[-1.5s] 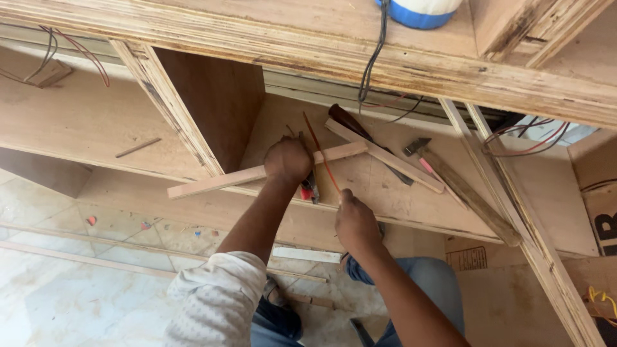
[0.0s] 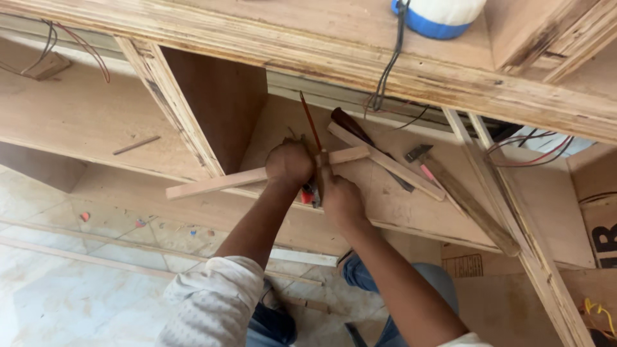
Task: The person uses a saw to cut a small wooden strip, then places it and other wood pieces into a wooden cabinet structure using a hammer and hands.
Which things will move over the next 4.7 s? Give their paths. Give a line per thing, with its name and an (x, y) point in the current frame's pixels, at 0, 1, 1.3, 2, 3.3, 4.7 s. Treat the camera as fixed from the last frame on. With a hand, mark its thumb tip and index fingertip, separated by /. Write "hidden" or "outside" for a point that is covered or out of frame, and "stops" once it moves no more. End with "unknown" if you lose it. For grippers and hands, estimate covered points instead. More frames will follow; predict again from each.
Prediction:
orange hacksaw blade: (314, 137) (317, 139) (334, 189) (317, 144) (333, 187) (337, 203)
left hand: (310, 151)/(301, 150) (306, 147)/(301, 150) (306, 146)/(300, 151) (302, 148)/(299, 151) (303, 147)/(298, 152) (300, 143)/(293, 152)
right hand: (332, 190)/(330, 156) (337, 199)/(329, 158) (360, 252)/(352, 210) (338, 206)/(332, 166) (354, 248)/(348, 206) (360, 258)/(358, 246)

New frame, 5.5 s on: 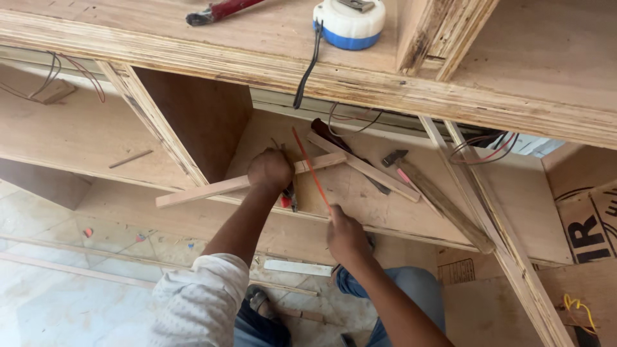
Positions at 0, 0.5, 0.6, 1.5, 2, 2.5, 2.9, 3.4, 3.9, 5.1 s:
orange hacksaw blade: (311, 169) (301, 157) (305, 159) (312, 184) (316, 196) (319, 197) (313, 181) stops
short wooden strip with printed side: (250, 180) (252, 181) (252, 181) (252, 183) (253, 183) (253, 182) (252, 179) (252, 181) (232, 188) (238, 195)
right hand: (332, 221)/(331, 213) (321, 209)/(325, 203) (321, 207)/(325, 199) (329, 231)/(331, 217) (332, 244)/(335, 225) (334, 245)/(336, 226) (328, 237)/(332, 216) (327, 234)/(330, 214) (324, 231)/(327, 214) (331, 226)/(336, 215)

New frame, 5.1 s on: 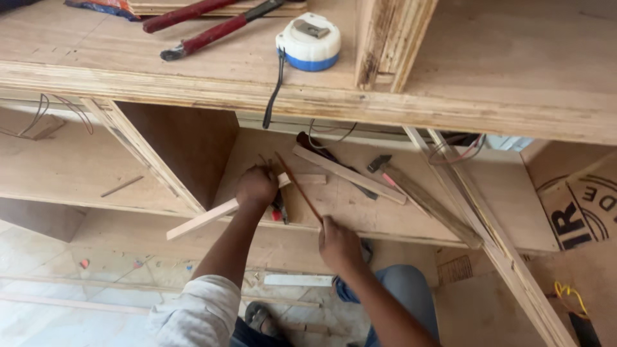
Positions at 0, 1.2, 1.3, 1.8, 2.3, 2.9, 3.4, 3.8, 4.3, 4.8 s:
orange hacksaw blade: (300, 189) (315, 196) stops
short wooden strip with printed side: (229, 206) (390, 236) (377, 198) (356, 183) (348, 286) (341, 295) (402, 236) (335, 200) (325, 183) (328, 193)
short plain wooden strip: (350, 175) (350, 175) (350, 175) (338, 180) (341, 289) (337, 297) (404, 237) (334, 205) (324, 190) (327, 199)
bundle of long wooden strips: (489, 241) (489, 241) (489, 241) (489, 241) (489, 241) (517, 253) (460, 220) (442, 192) (431, 184) (428, 178)
left hand: (272, 171)/(270, 172) (403, 319)/(410, 303) (395, 322)/(401, 306) (349, 322)/(350, 306) (340, 266)/(339, 259) (349, 270)/(344, 266) (389, 255)/(381, 235) (351, 200)/(355, 177) (337, 190)/(339, 177) (336, 199)/(336, 189)
right hand: (321, 230)/(325, 219) (393, 256)/(387, 253) (388, 236)/(393, 224) (374, 206)/(379, 191) (408, 314)/(420, 285) (550, 320)/(572, 307) (520, 278)/(531, 260) (486, 227)/(497, 209) (467, 201)/(473, 184) (454, 183)/(463, 163)

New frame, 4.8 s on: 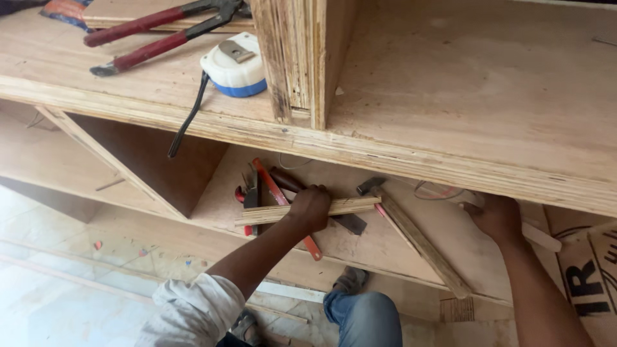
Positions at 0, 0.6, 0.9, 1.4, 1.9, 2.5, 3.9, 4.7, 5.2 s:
short wooden strip with printed side: (308, 208) (358, 240) (347, 235) stops
short plain wooden strip: (308, 214) (348, 244) (339, 242) stops
bundle of long wooden strips: (439, 194) (434, 197) (424, 191) hidden hidden (469, 207) hidden hidden hidden
left hand: (320, 214)/(322, 203) (362, 258)/(374, 235) (357, 202)/(360, 187) (331, 178)/(328, 174) (330, 180)/(329, 175) (338, 179)/(339, 171) (375, 199)/(374, 190) (380, 199)/(380, 190) (352, 193)/(352, 182)
right hand: (460, 204)/(473, 183) (458, 217)/(462, 198) (461, 217)/(467, 199) (481, 214)/(489, 198) (499, 215)/(508, 199) (502, 218)/(513, 202) (450, 205)/(463, 196) (456, 199)/(471, 191) (463, 195)/(478, 188)

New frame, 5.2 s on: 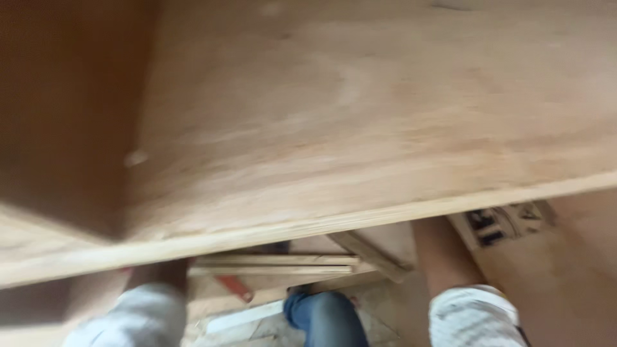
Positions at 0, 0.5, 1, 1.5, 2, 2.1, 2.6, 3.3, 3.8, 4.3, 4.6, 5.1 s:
short wooden strip with printed side: (277, 260) (277, 260) (277, 260) (277, 260) (277, 260) (255, 251) (194, 271) (249, 316) (261, 315) (258, 318) (254, 323) (249, 318)
short plain wooden strip: (270, 271) (270, 271) (270, 271) (270, 271) (270, 271) (253, 270) (190, 286) (145, 154) hidden hidden hidden hidden
left hand: (292, 183)/(290, 172) (241, 181)/(236, 169) (242, 178)/(237, 166) (220, 192)/(211, 184) (244, 210)/(236, 189) (233, 250)/(223, 231) (216, 275)/(228, 268) (254, 325)/(256, 311) (263, 328)/(267, 314) (266, 329)/(265, 316) (263, 338)/(263, 324) (258, 330)/(259, 318)
right hand: (401, 162)/(413, 151) (408, 134)/(421, 125) (404, 132)/(417, 123) (408, 146)/(422, 135) (322, 251)/(321, 224) (311, 253)/(309, 229) (260, 285)/(261, 262) (177, 145)/(180, 142) (167, 119)/(172, 115) (176, 129)/(178, 123) (181, 131)/(182, 124) (183, 138)/(184, 129)

